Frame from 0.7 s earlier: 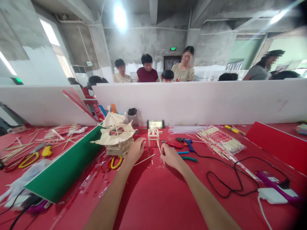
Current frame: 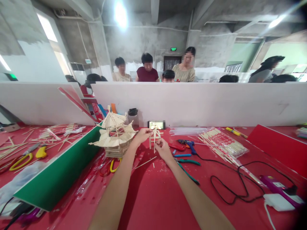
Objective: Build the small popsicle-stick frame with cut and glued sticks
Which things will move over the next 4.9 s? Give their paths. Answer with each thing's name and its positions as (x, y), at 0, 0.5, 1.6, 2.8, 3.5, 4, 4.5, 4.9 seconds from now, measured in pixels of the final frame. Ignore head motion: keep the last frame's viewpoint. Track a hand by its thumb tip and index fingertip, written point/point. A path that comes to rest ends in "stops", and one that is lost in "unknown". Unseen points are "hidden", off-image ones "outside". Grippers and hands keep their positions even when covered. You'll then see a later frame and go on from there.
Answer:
light blue pen: (183, 155) (183, 155) (183, 155) (183, 155) (183, 155) (183, 155) (180, 155) (178, 149)
right hand: (155, 144)/(159, 144) (156, 144)/(160, 145) (155, 142)/(157, 143) (156, 142)/(157, 142) (155, 143)/(156, 142) (174, 134)/(173, 134) (181, 151)/(179, 150) (181, 151)/(180, 150)

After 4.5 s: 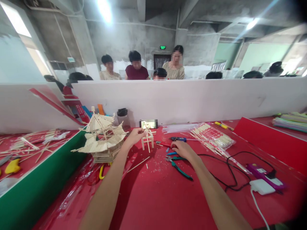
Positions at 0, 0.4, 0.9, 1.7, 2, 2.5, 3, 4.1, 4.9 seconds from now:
light blue pen: (172, 153) (170, 148) (160, 145) (153, 144) stops
right hand: (174, 149)/(172, 149) (174, 149)/(173, 149) (158, 145)/(157, 142) (152, 143)/(150, 141) stops

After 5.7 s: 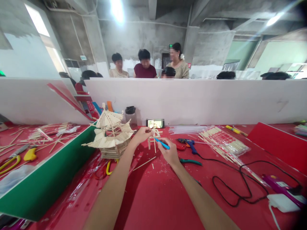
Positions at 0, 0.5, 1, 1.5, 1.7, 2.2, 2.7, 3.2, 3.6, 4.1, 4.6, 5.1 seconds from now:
thin wooden stick: (155, 142) (154, 142) (157, 142) (162, 147) (165, 154) (161, 158) (161, 157) (161, 157) (163, 158) (164, 159) (164, 158) (161, 156)
light blue pen: (163, 144) (163, 144) (169, 142) (207, 156) (217, 163) (203, 150) (208, 158) stops
teal-handled cutting pliers: (189, 164) (189, 164) (189, 164) (189, 164) (189, 164) (189, 164) (186, 168) (181, 158) (178, 160) (177, 160) (177, 160) (174, 158)
left hand: (155, 133)/(153, 134) (154, 132)/(153, 134) (155, 132)/(153, 134) (156, 134)/(156, 132) (166, 150)/(166, 142) (164, 156)/(164, 150) (165, 155)/(165, 148) (165, 156)/(167, 148) (166, 157)/(169, 149) (167, 158)/(170, 149) (166, 158)/(169, 149) (165, 156)/(168, 147)
right hand: (160, 143)/(158, 140) (160, 143)/(159, 140) (158, 144)/(160, 145) (165, 150)/(170, 152) (167, 157)/(172, 158) (193, 157)/(185, 158) (184, 177)/(182, 158) (182, 162)/(178, 157) (178, 165)/(174, 158) (177, 166)/(173, 158) (177, 165)/(173, 158) (175, 162)/(170, 156)

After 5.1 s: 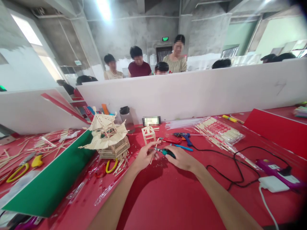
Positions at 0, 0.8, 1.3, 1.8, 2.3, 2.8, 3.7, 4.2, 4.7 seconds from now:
thin wooden stick: (154, 152) (151, 152) (151, 153) (150, 157) (149, 162) (149, 167) (144, 167) stops
short cut stick piece: hidden hidden hidden hidden hidden (153, 147) (148, 135) (146, 130) (147, 128)
teal-handled cutting pliers: (166, 152) (162, 153) (162, 154) (160, 154) (162, 152) (170, 155) (175, 157) stops
left hand: (157, 151)/(160, 143) (154, 145)/(157, 146) (154, 145)/(157, 147) (153, 144)/(156, 148) unknown
right hand: (167, 156)/(163, 151) (163, 157)/(160, 152) (162, 157)/(160, 153) (159, 157)/(160, 153) (162, 155)/(165, 155) (170, 159)/(172, 151) (151, 134)/(152, 133) (149, 133)/(150, 133) (150, 131)/(152, 131)

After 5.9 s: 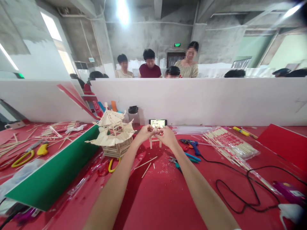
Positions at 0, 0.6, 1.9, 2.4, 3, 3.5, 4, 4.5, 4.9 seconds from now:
short cut stick piece: (156, 130) (156, 130) hidden (165, 152) (161, 148) stops
blue hot glue gun: (192, 144) (192, 144) (193, 145) (194, 139) (182, 144) (182, 144) (181, 145) stops
left hand: (158, 132)/(154, 131) (158, 132)/(154, 131) (164, 143)/(162, 147) (167, 155)/(165, 157) (163, 151)/(161, 152) (163, 152)/(162, 152) (163, 151)/(163, 152) (161, 151)/(163, 151) (158, 149)/(161, 150)
right hand: (156, 135)/(158, 135) (156, 134)/(158, 136) (186, 136)/(189, 137) (196, 143)/(198, 142) (181, 145)/(181, 151) (180, 146)/(179, 150) (180, 146)/(182, 152) (179, 146)/(181, 153) (179, 147)/(180, 154)

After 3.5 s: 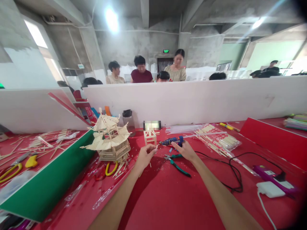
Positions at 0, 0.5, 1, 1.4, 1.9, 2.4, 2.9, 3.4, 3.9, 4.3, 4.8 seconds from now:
blue hot glue gun: (174, 141) (173, 142) (172, 142) (172, 143) (172, 143) (172, 143) (172, 142) (172, 142) (170, 145) (169, 145) (167, 146)
left hand: (158, 150)/(157, 151) (157, 149)/(157, 150) (156, 150)/(157, 150) (153, 148)/(155, 149) (153, 149)/(155, 149) (155, 148)/(156, 149) (157, 148)/(155, 150) (155, 146)/(154, 148) (152, 145)/(152, 147) stops
right hand: (173, 143)/(172, 147) (172, 143)/(175, 149) (172, 143)/(174, 150) (172, 145)/(173, 151) (172, 145)/(174, 150) (172, 144)/(174, 151) (171, 143)/(173, 150) (171, 143)/(172, 150) (169, 146)/(173, 153) (168, 147)/(170, 151) (166, 148)/(167, 151)

